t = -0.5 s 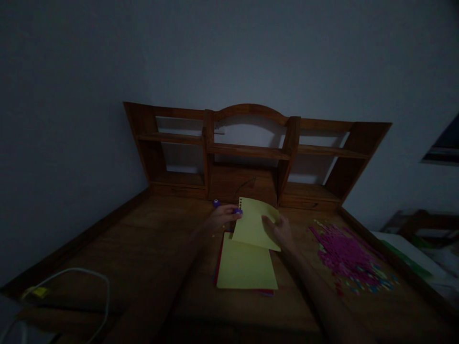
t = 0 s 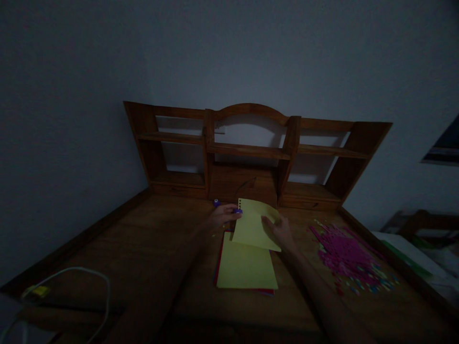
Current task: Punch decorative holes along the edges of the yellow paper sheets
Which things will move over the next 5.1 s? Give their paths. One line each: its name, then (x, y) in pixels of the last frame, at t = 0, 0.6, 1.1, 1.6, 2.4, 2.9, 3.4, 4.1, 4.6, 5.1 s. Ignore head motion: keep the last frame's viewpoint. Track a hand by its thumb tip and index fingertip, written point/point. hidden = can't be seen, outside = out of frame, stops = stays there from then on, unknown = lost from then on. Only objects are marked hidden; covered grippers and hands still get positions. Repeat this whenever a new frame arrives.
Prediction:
purple craft punch: (237, 211) (236, 212) (236, 212) (238, 213) (237, 213) (237, 212) (237, 213) (237, 211) (227, 202) (219, 203)
left hand: (241, 215)/(241, 209) (243, 215)/(241, 210) (243, 215)/(241, 210) (243, 218)/(242, 212) (243, 217)/(241, 211) (242, 216)/(242, 211) (243, 216)/(242, 211) (244, 215)/(242, 209) (226, 197)/(228, 198) (218, 194)/(223, 199)

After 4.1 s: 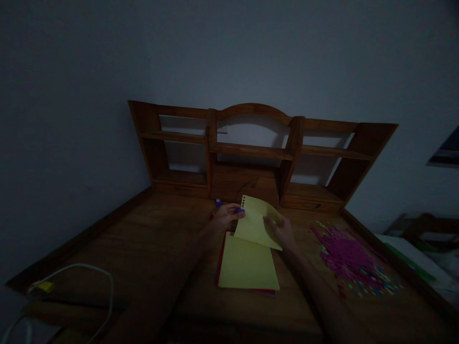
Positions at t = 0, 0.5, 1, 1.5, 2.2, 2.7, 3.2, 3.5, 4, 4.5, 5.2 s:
yellow paper sheet with punched edge: (257, 223) (258, 222) (257, 223) (257, 223) (257, 223) (257, 223) (257, 223) (256, 222) (258, 219) (260, 216) (263, 213)
purple craft punch: (240, 211) (229, 202) (221, 202) (220, 201) (222, 201) (229, 203) (230, 203) (230, 203) (232, 204) (237, 205) (239, 207)
left hand: (246, 215)/(244, 209) (229, 197)/(230, 197) (221, 194)/(225, 199) (219, 196)/(221, 193) (218, 197)/(224, 195) (230, 200)/(231, 199) (233, 203)/(233, 201) (235, 204)/(235, 199) (236, 205)/(236, 202) (242, 211)/(240, 203) (244, 213)/(242, 203)

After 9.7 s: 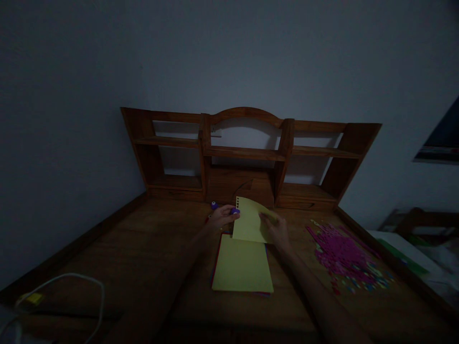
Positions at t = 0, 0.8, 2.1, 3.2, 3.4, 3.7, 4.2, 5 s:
yellow paper sheet with punched edge: (252, 221) (253, 220) (253, 221) (252, 222) (252, 222) (253, 221) (252, 221) (270, 210)
purple craft punch: (235, 211) (235, 213) (235, 214) (233, 214) (234, 212) (225, 205) (220, 205) (225, 209)
left hand: (240, 216)/(237, 209) (241, 217)/(238, 210) (241, 218)/(237, 210) (240, 216)/(237, 212) (240, 216)/(235, 209) (226, 202)/(226, 202) (217, 196)/(224, 207) unknown

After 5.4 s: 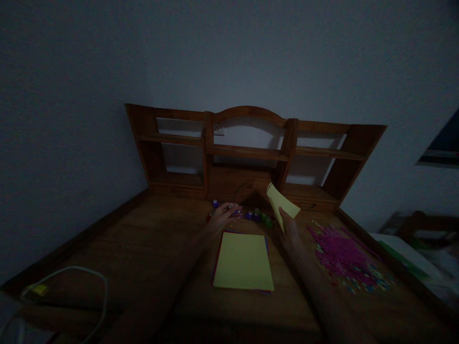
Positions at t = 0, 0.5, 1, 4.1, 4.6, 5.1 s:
purple craft punch: (229, 209) (231, 218) (235, 210) (240, 221) stops
left hand: (238, 205)/(237, 207) (236, 212)/(238, 213) (242, 215)/(240, 210) unknown
right hand: (275, 213)/(274, 209) (279, 207)/(275, 206) (280, 208)/(273, 206) (290, 206)/(288, 203) (288, 211)/(290, 201) unknown

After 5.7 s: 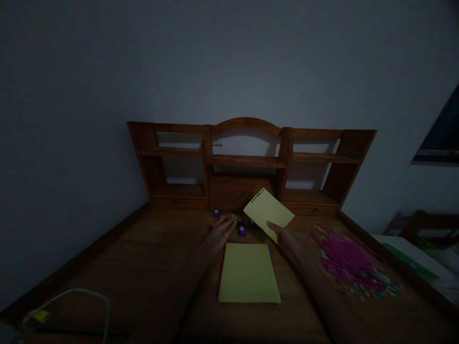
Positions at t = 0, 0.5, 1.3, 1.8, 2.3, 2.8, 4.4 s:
yellow paper sheet with punched edge: (268, 213) (257, 225) stops
left hand: (231, 217)/(235, 217) (228, 217)/(229, 213) (234, 218)/(235, 215) (241, 225)/(239, 219) stops
right hand: (270, 223)/(269, 216) (262, 226)/(263, 225) stops

